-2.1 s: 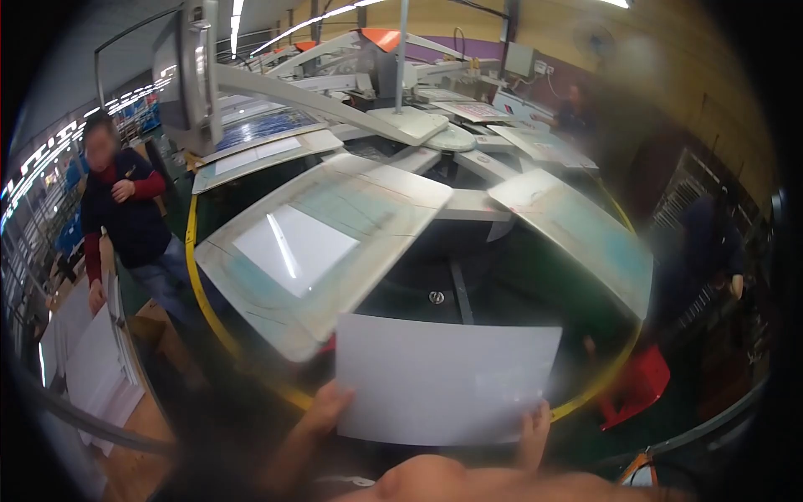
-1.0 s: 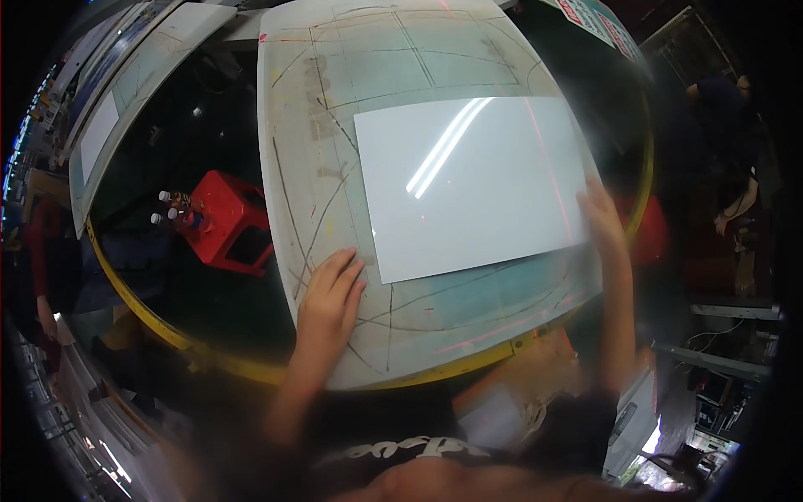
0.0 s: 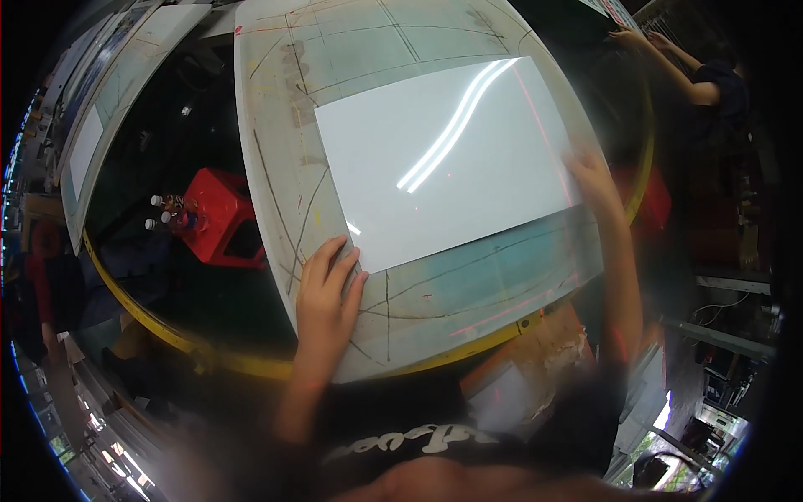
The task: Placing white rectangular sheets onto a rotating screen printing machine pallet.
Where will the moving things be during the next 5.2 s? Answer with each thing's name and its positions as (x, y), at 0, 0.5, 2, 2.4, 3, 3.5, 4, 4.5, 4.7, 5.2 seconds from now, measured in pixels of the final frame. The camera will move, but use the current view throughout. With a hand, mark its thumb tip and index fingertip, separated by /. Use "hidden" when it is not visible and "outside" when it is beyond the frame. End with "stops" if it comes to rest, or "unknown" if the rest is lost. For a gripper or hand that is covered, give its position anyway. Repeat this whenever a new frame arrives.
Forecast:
right hand: (562, 151)/(559, 134) (562, 149)/(558, 133) (551, 156)/(554, 134) (551, 157)/(554, 136) (555, 179)/(558, 147) (571, 395)/(585, 388) (558, 403)/(575, 394) (558, 404)/(575, 395) (558, 404)/(575, 395) (572, 405)/(582, 402)

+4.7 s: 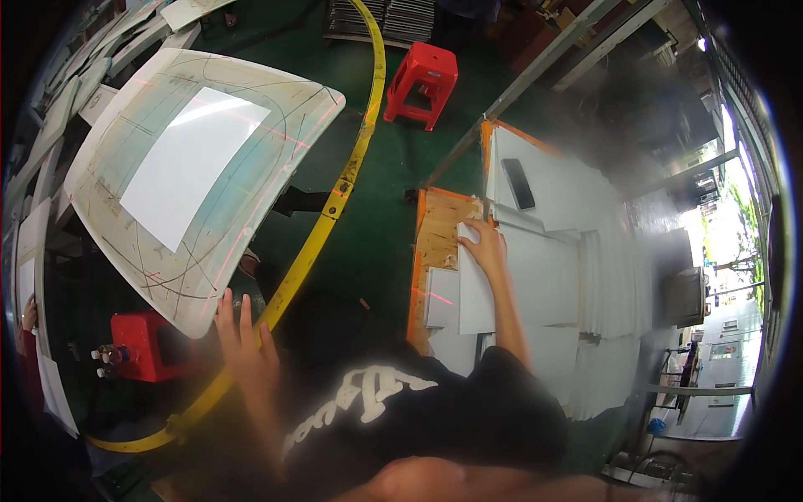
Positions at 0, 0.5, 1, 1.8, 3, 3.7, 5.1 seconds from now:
white glossy rectangular sheet: (519, 280) (521, 282) (513, 280) (496, 282) (254, 187) (293, 112) (228, 137)
left hand: (255, 325)/(244, 297) (250, 359)/(234, 315) unknown
right hand: (459, 241)/(466, 222) (471, 230)/(478, 220) (462, 219)/(467, 225) (434, 217)/(441, 221) (359, 137)/(366, 102) (360, 83)/(356, 72) (300, 87)/(299, 82)

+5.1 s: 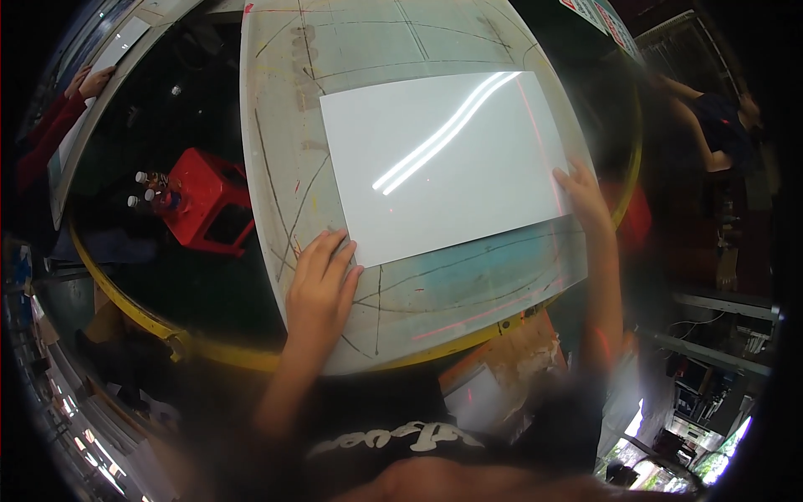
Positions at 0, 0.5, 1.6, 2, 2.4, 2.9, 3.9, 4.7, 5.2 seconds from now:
right hand: (555, 167)/(554, 154) (552, 168)/(556, 150) (539, 172)/(548, 149) (537, 172)/(546, 148) (536, 171)/(545, 147) (535, 171)/(544, 146) (535, 168)/(533, 129) (543, 176)/(549, 120) (546, 396)/(565, 384)

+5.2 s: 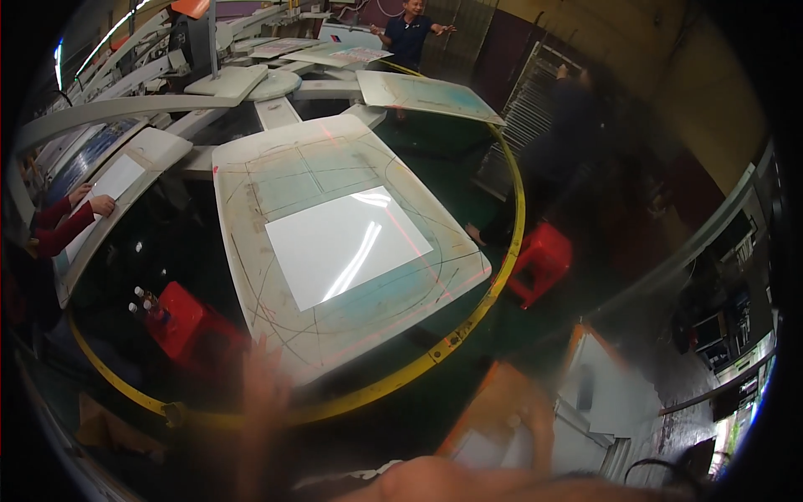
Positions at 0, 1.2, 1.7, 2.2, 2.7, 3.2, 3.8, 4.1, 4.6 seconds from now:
white glossy rectangular sheet: hidden (537, 431) (405, 364) (403, 356) (370, 361) (384, 289) (396, 257) (380, 251) (376, 251)
left hand: (285, 378)/(279, 347) (378, 418)/(389, 390) (339, 406)/(342, 390) (340, 407)/(334, 382) (289, 416)/(280, 394) (300, 341)/(287, 319) (333, 329)/(329, 312) (336, 325)/(330, 306) (337, 323)/(330, 304)
right hand: (520, 407)/(532, 389) (515, 372)/(523, 378) (372, 374)/(390, 348) (499, 329)/(509, 305) (468, 341)/(463, 321) (471, 265)/(471, 250) (461, 231)/(460, 223) (454, 227)/(452, 220) (449, 223)/(448, 217)

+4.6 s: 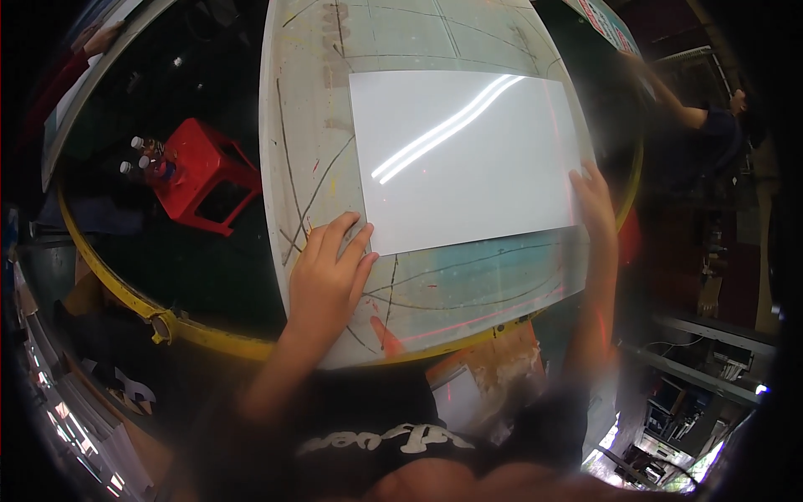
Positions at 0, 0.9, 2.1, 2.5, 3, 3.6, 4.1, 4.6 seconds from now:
white glossy rectangular sheet: (468, 159) (461, 158) (455, 162) (452, 160) (448, 160) (449, 157) (457, 138) (77, 114)
left hand: (369, 258)/(369, 228) (368, 253)/(367, 224) (363, 247)/(366, 224) (361, 245)/(363, 224) (363, 245)/(363, 221) (359, 246)/(361, 223) (429, 233)/(451, 208) (374, 336)/(393, 314)
right hand: (571, 170)/(570, 157) (566, 165)/(570, 150) (554, 170)/(563, 149) (551, 169)/(560, 149) (549, 168)/(558, 148) (548, 166)/(557, 145) (555, 244)/(573, 219) (530, 381)/(539, 379)

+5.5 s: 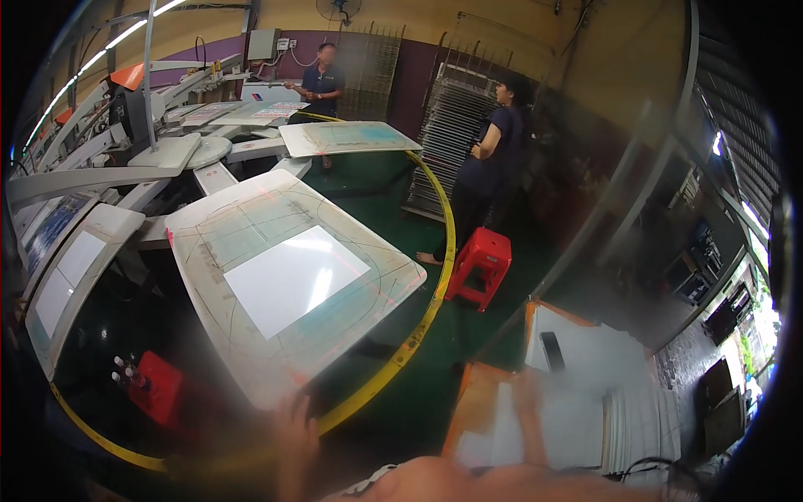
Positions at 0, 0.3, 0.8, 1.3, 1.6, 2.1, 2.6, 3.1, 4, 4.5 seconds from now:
white glossy rectangular sheet: (550, 424) (511, 396) (345, 359) (334, 338) (391, 306) (352, 289) (338, 289) stops
left hand: (312, 425)/(308, 400) (381, 416)/(381, 387) (309, 428)/(308, 420) (282, 402)/(271, 386) (318, 365)/(303, 336) (317, 351)/(310, 336) stops
right hand: (516, 378)/(520, 380) (474, 353)/(475, 346) (401, 328)/(394, 305) (418, 310)/(413, 295) (444, 274)/(440, 265) (401, 250)/(399, 244) (392, 250)/(390, 245) stops

